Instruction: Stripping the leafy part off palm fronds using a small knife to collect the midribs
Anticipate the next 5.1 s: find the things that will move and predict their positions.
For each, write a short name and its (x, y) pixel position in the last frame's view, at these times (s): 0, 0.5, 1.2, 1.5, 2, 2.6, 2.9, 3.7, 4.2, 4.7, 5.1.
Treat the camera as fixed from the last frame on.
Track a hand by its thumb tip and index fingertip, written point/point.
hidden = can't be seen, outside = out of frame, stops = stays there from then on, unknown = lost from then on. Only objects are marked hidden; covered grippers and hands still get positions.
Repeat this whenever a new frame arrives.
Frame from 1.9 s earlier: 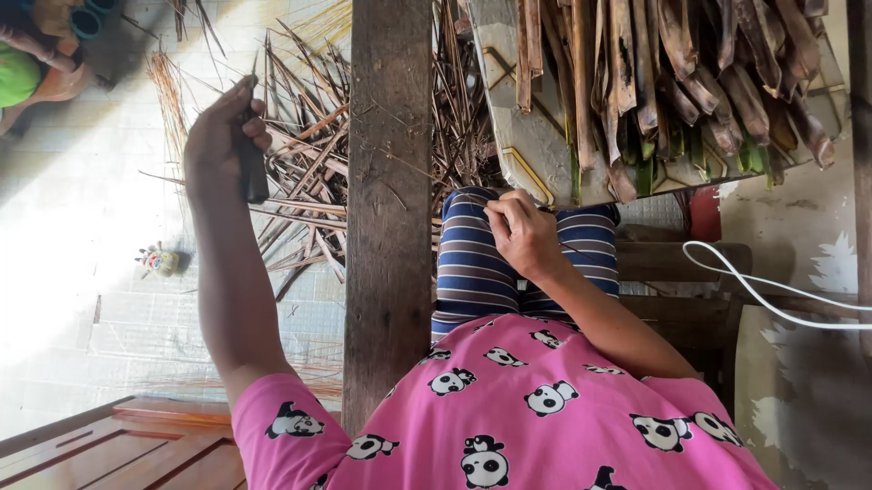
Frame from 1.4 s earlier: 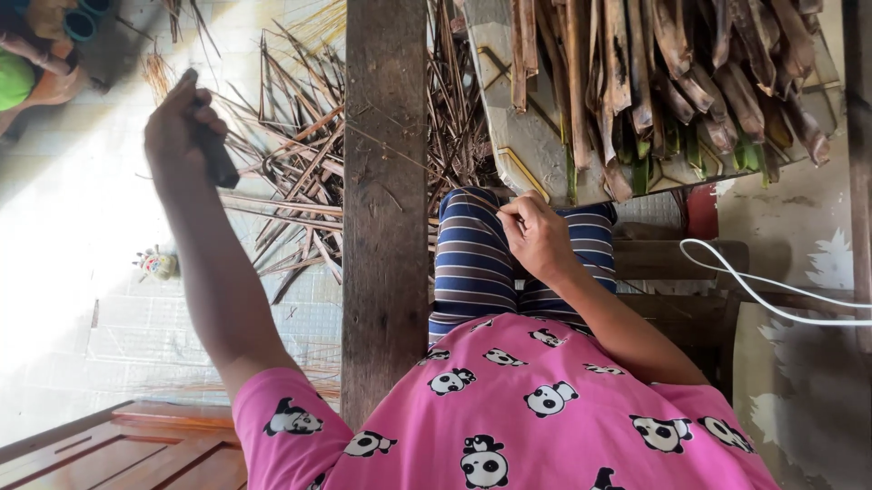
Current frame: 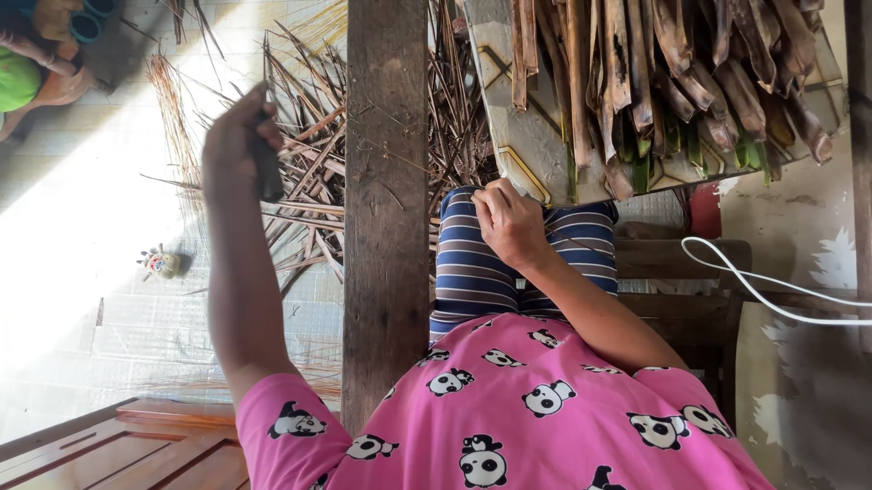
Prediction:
small knife with dark handle: (267, 140) (228, 178) (242, 190) (320, 196) (413, 226) (333, 221) (400, 234) (338, 210) (225, 156) (372, 217) (375, 213)
thin palm midrib: (371, 146) (370, 116) (366, 121) (370, 90) (366, 119) (356, 166) (352, 133) (349, 169) (322, 180) (362, 145) (373, 117)
left hand: (263, 97)/(270, 87) (238, 136)/(234, 124) (294, 162)/(270, 166) (320, 140)/(333, 149) (423, 194)/(432, 182) (317, 172)/(322, 158) (410, 196)/(415, 179) (343, 170)/(345, 164) (202, 121)/(202, 102) (376, 180)/(382, 164) (377, 181)/(384, 169)
right hand: (477, 192)/(483, 204) (480, 192)/(486, 195) (478, 200)/(481, 202) (473, 199)/(475, 200) (452, 197)/(452, 201) (455, 215)/(455, 216) (433, 191)/(432, 190) (455, 230)/(453, 233) (466, 230)/(469, 238) (464, 214)/(459, 218) (469, 214)/(464, 216)

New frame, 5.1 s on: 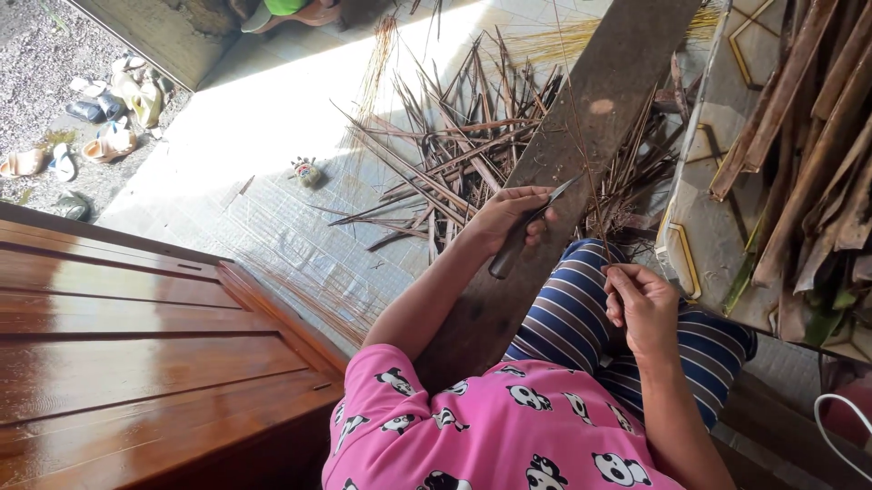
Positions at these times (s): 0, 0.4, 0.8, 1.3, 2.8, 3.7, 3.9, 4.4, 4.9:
small knife with dark handle: (527, 223) (509, 211) (502, 203) (517, 181) (595, 253) (549, 228) (549, 226) (531, 181) (504, 149)
thin palm midrib: (575, 143) (553, 174) (614, 125) (638, 118) (609, 114) (567, 144) (577, 157) (576, 141) (593, 112)
left hand: (547, 197)/(557, 191) (533, 188)/(531, 157) (521, 169)/(529, 162) (549, 169)/(525, 184) (615, 233)/(621, 224) (578, 200)/(581, 196) (584, 201)/(586, 199) (570, 138)/(573, 142) (534, 100)/(541, 101)
right hand: (613, 269)/(606, 269) (599, 270)/(598, 268) (639, 256)/(637, 253) (637, 254)/(628, 254) (625, 232)/(619, 241) (601, 244)/(593, 249) (608, 250)/(597, 255) (610, 257)/(602, 263) (624, 239)/(615, 244)

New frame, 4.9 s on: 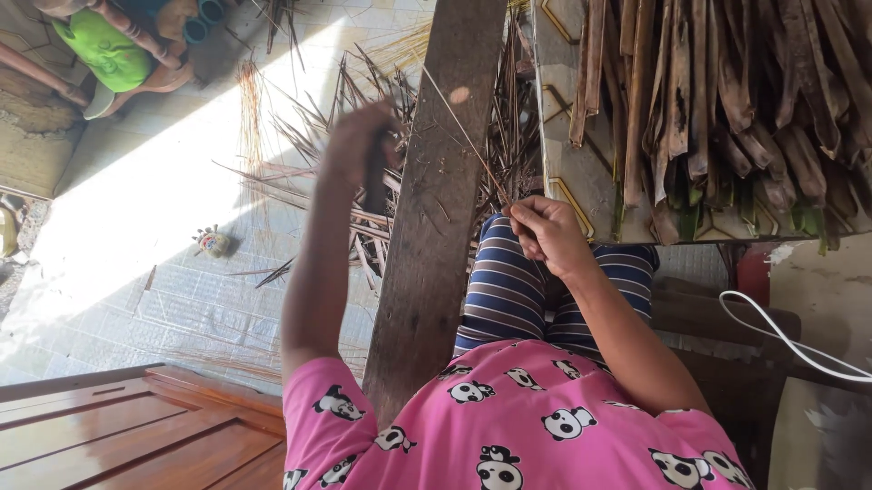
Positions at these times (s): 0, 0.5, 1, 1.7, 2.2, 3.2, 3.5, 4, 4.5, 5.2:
small knife with dark handle: (377, 161) (463, 225) (400, 165) (472, 239) (466, 243) (322, 182) (407, 222) (439, 241) stops
thin palm midrib: (443, 102) (425, 89) (425, 120) (446, 90) (429, 102) (412, 188) (421, 130) (410, 128) (409, 127) (404, 136)
left hand: (386, 107)/(394, 106) (487, 191)/(493, 180) (412, 116)/(418, 110) (497, 209)/(502, 196) (491, 212)/(494, 204) (306, 140)/(311, 121) (410, 184)/(421, 167) (455, 209)/(459, 200) (457, 210)/(460, 202) (453, 204)/(456, 201)
right hand: (514, 206)/(508, 214) (513, 200)/(507, 204) (515, 226)/(512, 230) (516, 210)/(509, 215) (501, 208)/(496, 216) (530, 256)/(524, 266) (503, 225)/(493, 233) (470, 202)/(466, 217) (470, 202)/(464, 217) (476, 215)/(473, 221)

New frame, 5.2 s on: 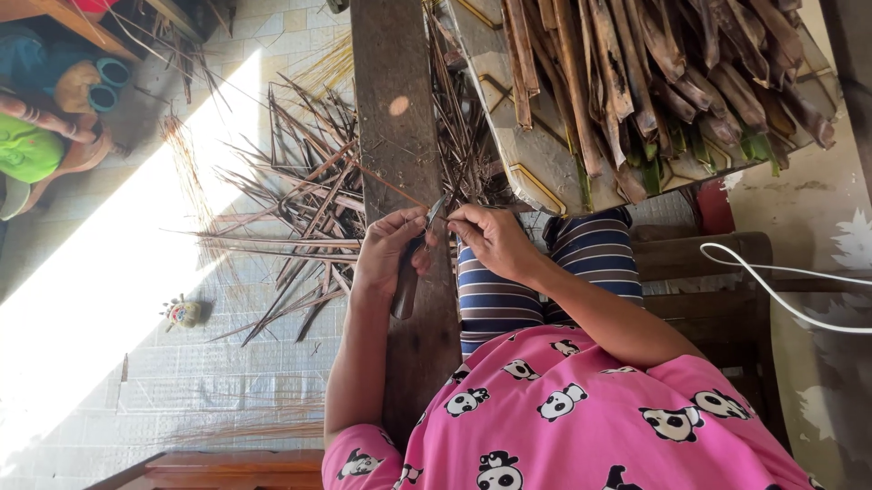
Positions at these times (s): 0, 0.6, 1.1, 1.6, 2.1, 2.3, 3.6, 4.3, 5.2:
small knife with dark handle: (413, 259) (314, 213) (417, 250) (400, 232) (322, 204) (286, 188) (328, 198) (422, 249) (271, 181)
thin palm midrib: (357, 165) (355, 181) (369, 130) (368, 149) (363, 170) (364, 174) (370, 169) (375, 144) (371, 173)
left hand: (423, 220)/(426, 215) (301, 165)/(315, 171) (429, 213)/(436, 196) (409, 195)/(415, 189) (315, 152)/(323, 144) (263, 141)/(272, 140) (320, 151)/(330, 139) (439, 213)/(443, 204) (256, 137)/(259, 125)
right hand: (449, 224)/(448, 232) (484, 237)/(481, 247) (466, 210)/(461, 220) (464, 221)/(463, 230) (487, 241)/(484, 251) (491, 241)/(488, 250) (484, 240)/(476, 247) (461, 213)/(457, 224) (509, 244)/(503, 253)

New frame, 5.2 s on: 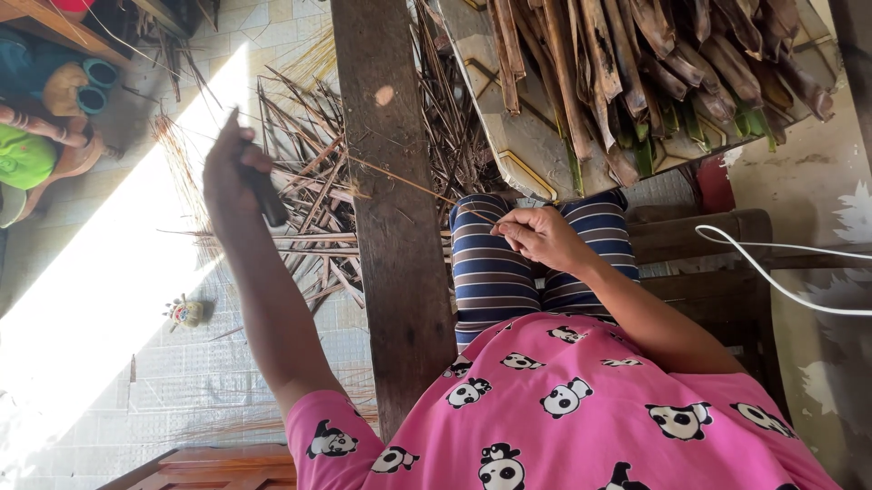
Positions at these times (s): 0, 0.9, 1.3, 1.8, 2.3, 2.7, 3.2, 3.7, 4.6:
small knife with dark handle: (258, 174) (387, 214) (418, 228) (398, 224) (412, 237) (395, 231) (406, 236) (362, 213) (361, 222)
thin palm midrib: (357, 161) (356, 143) (355, 127) (355, 129) (361, 115) (358, 123) (361, 116) (355, 154) (353, 136)
left hand: (239, 129)/(242, 117) (386, 177)/(392, 166) (431, 187)/(435, 179) (402, 180)/(405, 177) (428, 197)/(435, 183) (404, 188)/(408, 185) (416, 197)/(422, 180) (357, 173)/(364, 161) (358, 176)/(366, 183)
right hand: (501, 227)/(495, 236) (458, 208)/(451, 217) (461, 187)/(454, 196) (457, 200)/(456, 212) (450, 189)/(446, 203) (445, 202)/(444, 216) (446, 191)/(442, 206) (450, 213)/(449, 228) (448, 210)/(447, 225)

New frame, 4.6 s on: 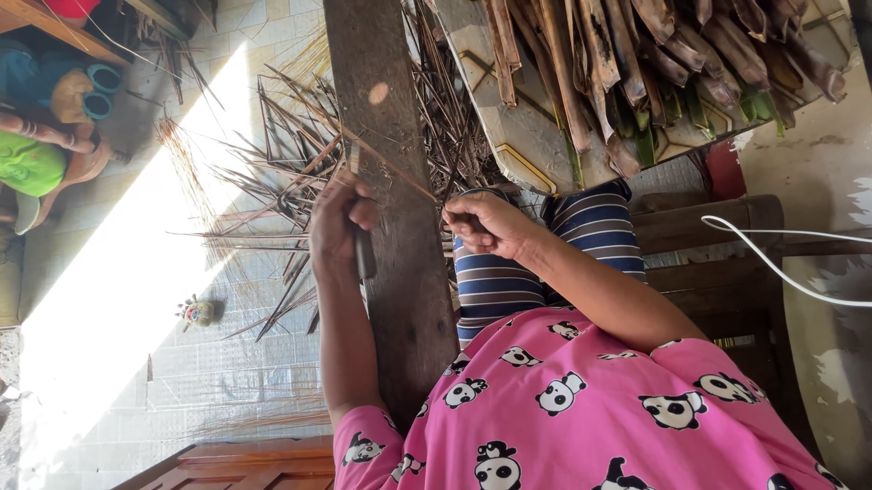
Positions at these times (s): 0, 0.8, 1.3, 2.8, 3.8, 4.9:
small knife with dark handle: (360, 220) (403, 230) (390, 227) (409, 228) (363, 211) (414, 231)
thin palm midrib: (347, 133) (352, 133) (352, 132) (351, 134) (353, 156) (330, 146)
left hand: (355, 174)/(363, 181) (416, 193)/(420, 193) (395, 188)/(400, 174) (421, 191)/(425, 179) (355, 173)/(358, 164) (429, 190)/(432, 183)
right hand: (446, 206)/(446, 221) (440, 202)/(440, 216) (444, 193)/(448, 211) (441, 191)/(441, 193) (445, 205)/(449, 207) (451, 183)/(454, 189)

